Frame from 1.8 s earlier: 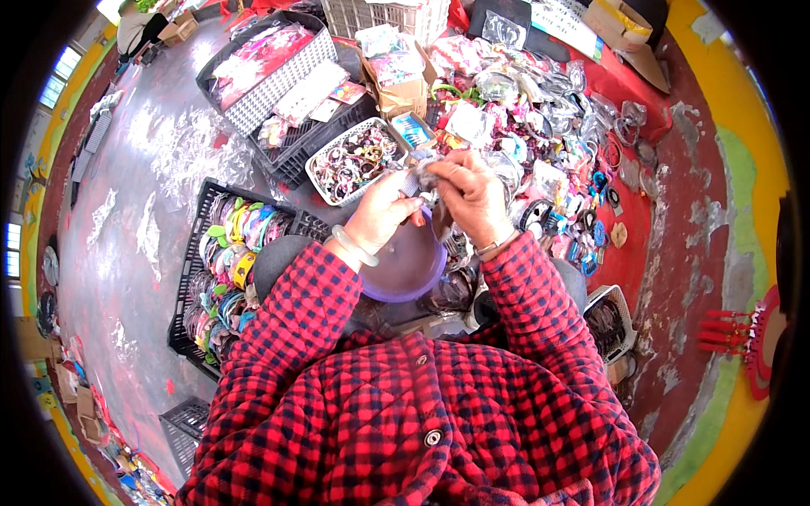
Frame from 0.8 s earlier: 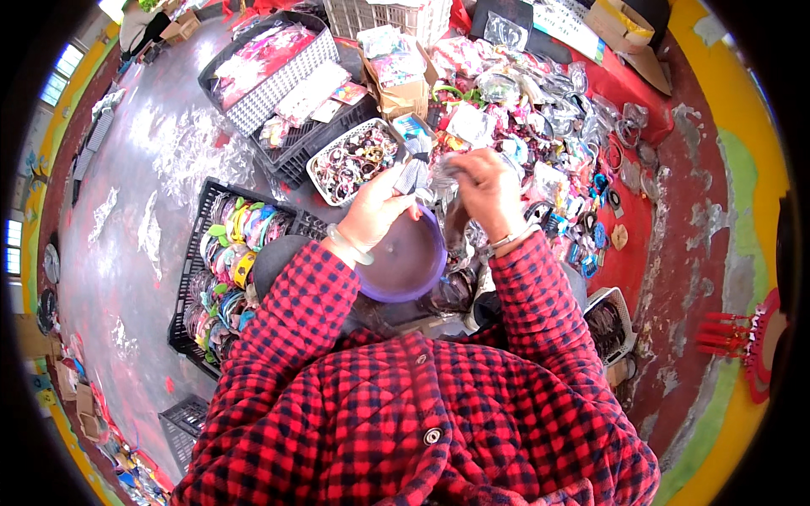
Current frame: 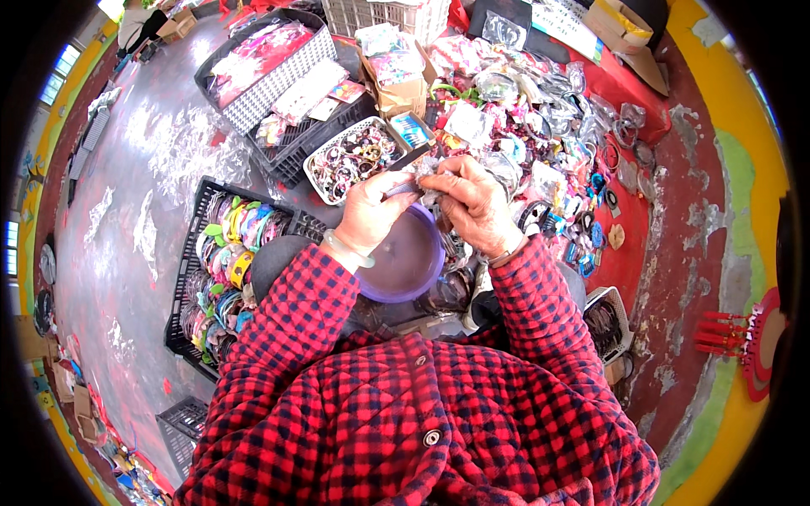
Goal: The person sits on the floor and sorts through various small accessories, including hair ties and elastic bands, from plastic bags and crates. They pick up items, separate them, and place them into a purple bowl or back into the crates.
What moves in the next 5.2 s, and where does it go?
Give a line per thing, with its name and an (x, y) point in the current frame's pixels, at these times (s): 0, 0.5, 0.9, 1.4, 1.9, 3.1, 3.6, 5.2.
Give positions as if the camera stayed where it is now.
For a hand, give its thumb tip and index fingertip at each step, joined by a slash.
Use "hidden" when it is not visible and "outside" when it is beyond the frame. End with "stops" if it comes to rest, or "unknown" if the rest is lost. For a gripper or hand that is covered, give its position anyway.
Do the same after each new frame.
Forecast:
black headband with blue-grey bow: (408, 175) (409, 181) (417, 176) (390, 159) (375, 159) (392, 150) (419, 152) (436, 154)
grey wiping cloth: (433, 190) (436, 190) (460, 188) (464, 183) (455, 188) (434, 193) (422, 213) (434, 204)
left hand: (413, 197)/(415, 178) (414, 194)/(417, 178) (394, 178)/(400, 161) (360, 158)/(368, 150) (371, 164)/(375, 150) (412, 185)/(416, 171) (425, 207)/(437, 191) (420, 206)/(433, 194)
right hand: (448, 194)/(433, 183) (455, 187)/(437, 176) (474, 168)/(464, 152) (476, 157)/(473, 145) (473, 158)/(459, 149) (450, 179)/(441, 150) (427, 192)/(423, 172) (435, 191)/(420, 169)

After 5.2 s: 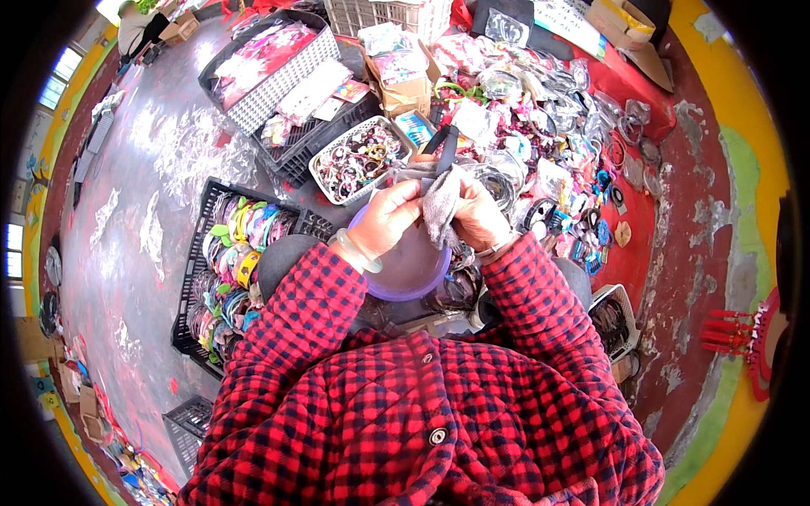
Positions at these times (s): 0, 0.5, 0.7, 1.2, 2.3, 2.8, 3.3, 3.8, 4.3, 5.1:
black headband with blue-grey bow: (440, 152) (442, 158) (419, 146) (396, 159) (395, 166) stops
grey wiping cloth: (439, 202) (456, 198) (438, 197) (467, 165) (431, 198) (437, 205) (439, 206) (421, 208) (421, 211) (411, 213)
left hand: (426, 204)/(438, 192) (434, 208)/(443, 205) (434, 210)/(441, 194) (392, 169)/(406, 164) (399, 176)/(409, 165) (404, 180)/(415, 167) (411, 184)/(418, 173) (402, 177)/(409, 170) (378, 161)/(390, 155) (388, 168)/(402, 171)
right hand: (440, 189)/(425, 168) (468, 192)/(434, 171) (438, 191)/(431, 173) (496, 149)/(475, 141) (440, 188)/(417, 175) (442, 186)/(419, 173) (435, 191)/(417, 174) (419, 199)/(413, 193) (418, 214)/(418, 204) (416, 217)/(410, 203)

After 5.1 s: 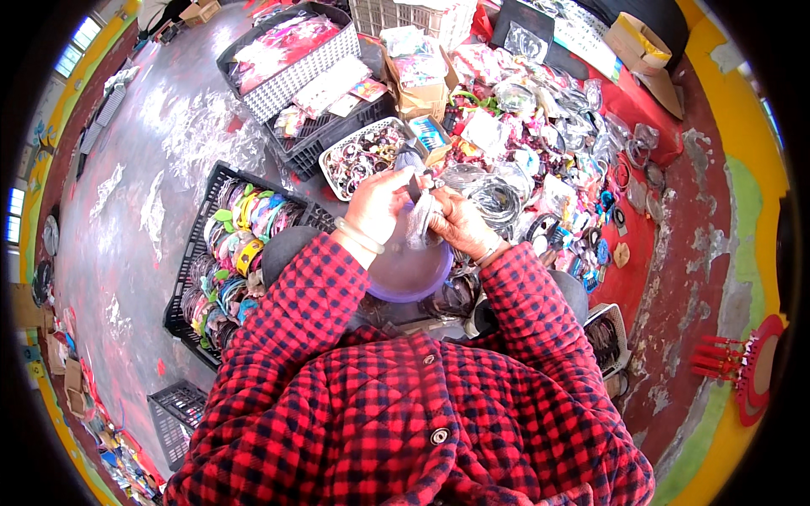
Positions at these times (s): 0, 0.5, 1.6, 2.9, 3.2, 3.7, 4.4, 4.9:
black headband with blue-grey bow: (411, 170) (427, 168) (426, 158) (404, 131) (419, 140) (425, 150) (458, 163) (430, 152)
grey wiping cloth: (421, 215) (426, 211) (418, 222) (476, 172) (511, 174) (463, 193) stops
left hand: (404, 169)/(417, 174) (416, 174)/(430, 178) (388, 155)/(398, 172) (364, 143)/(380, 160) (423, 182)/(427, 183) (441, 220)/(440, 219) (443, 210)/(437, 214) (442, 222)/(440, 222)
right hand: (426, 220)/(422, 205) (431, 206)/(426, 190) (423, 224)/(425, 213) (535, 161)/(497, 148) (519, 164)/(498, 141) (476, 176)/(465, 167) (489, 178)/(467, 168) (474, 173)/(461, 165)

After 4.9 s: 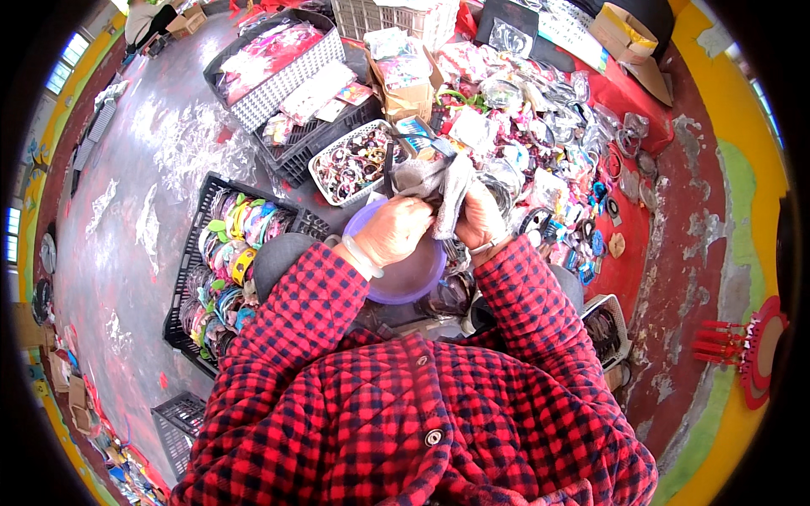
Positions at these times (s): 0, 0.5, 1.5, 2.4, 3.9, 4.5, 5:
black headband with blue-grey bow: (413, 152) (420, 152) (384, 155) (392, 158) (393, 159) (388, 167) (388, 169)
grey wiping cloth: (445, 192) (434, 193) (409, 201) (410, 206) (459, 187) (418, 181) (416, 181)
left hand: (429, 222)/(427, 222) (417, 197)/(422, 194) (389, 163)/(415, 170) (384, 166)/(402, 173) (392, 176)/(396, 188) (416, 207)/(414, 211) (411, 198)/(417, 199)
right hand: (458, 170)/(445, 164) (438, 183)/(425, 173) (411, 216)/(401, 214) (417, 216)/(413, 203) (469, 169)/(460, 149) (430, 192)/(427, 181) (419, 198)/(417, 191)

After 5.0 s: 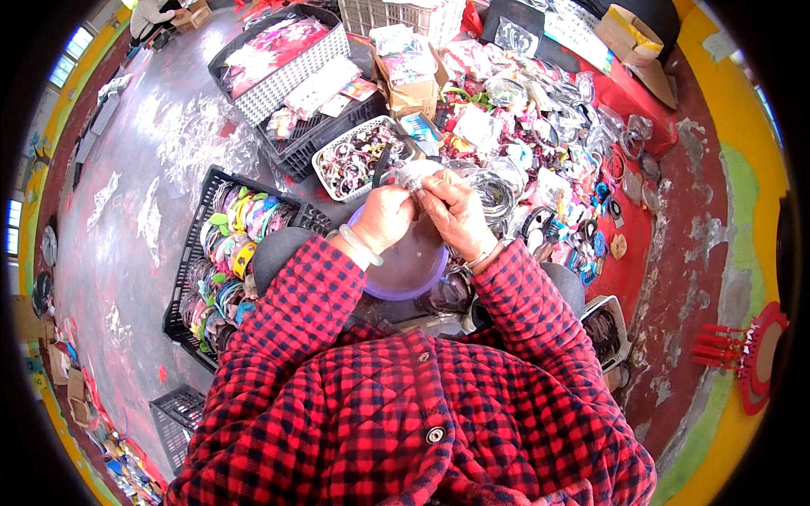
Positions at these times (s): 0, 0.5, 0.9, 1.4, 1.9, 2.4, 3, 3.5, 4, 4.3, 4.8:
black headband with blue-grey bow: (392, 164) (412, 169) (419, 177) (420, 172) (423, 179) (422, 180) (410, 169) (420, 177) stops
grey wiping cloth: (420, 177) (420, 202) (498, 184) (457, 186) (463, 196) (460, 198) (488, 182) (462, 193) (456, 188) (435, 187) (443, 195)
right hand: (423, 194)/(421, 187) (423, 208)/(417, 204) (511, 149)/(504, 143) (457, 177)/(460, 170) (457, 178)/(458, 171) (457, 177)/(458, 170) (489, 154)/(489, 152) (463, 171)/(461, 157) (466, 168)/(469, 152) (435, 190)/(431, 176) (445, 180)/(442, 170)

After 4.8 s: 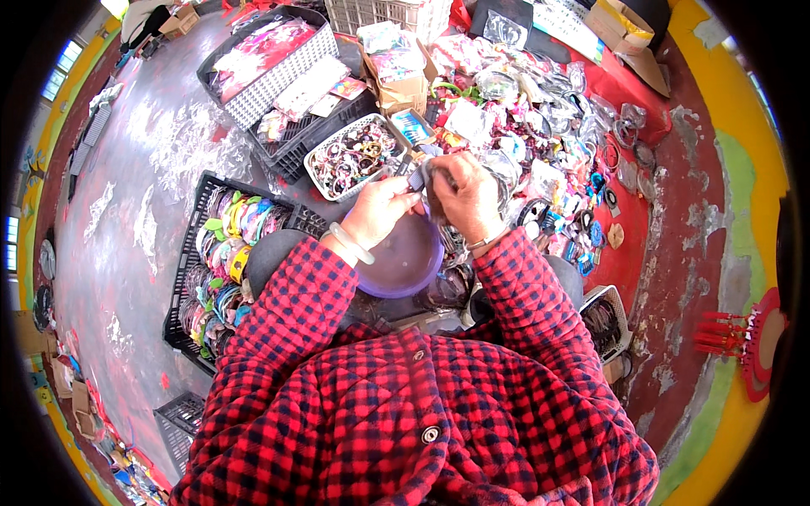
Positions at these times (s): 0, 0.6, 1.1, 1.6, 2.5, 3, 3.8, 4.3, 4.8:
black headband with blue-grey bow: (413, 175) (393, 143) (419, 140) (419, 145) (204, 240) (270, 226) (294, 223) (304, 228) hidden
grey wiping cloth: (435, 190) (455, 225) (448, 217) (449, 210) (469, 267) (468, 252) (463, 260) (442, 268) (500, 239)
left hand: (417, 196)/(424, 198) (345, 149)/(353, 155) (368, 152)/(373, 138) (379, 161)/(382, 147) (209, 248)/(200, 236) (263, 235)/(259, 223) (291, 234)/(295, 228) (290, 232)/(288, 227) (232, 135)/(245, 123)
right hand: (437, 175)/(433, 165) (426, 185)/(428, 199) (450, 159)/(445, 170) (446, 165)/(439, 166) (453, 223)/(447, 223) (458, 219)/(455, 222) (452, 225)/(449, 229) (435, 245)/(436, 244) (489, 215)/(479, 216)

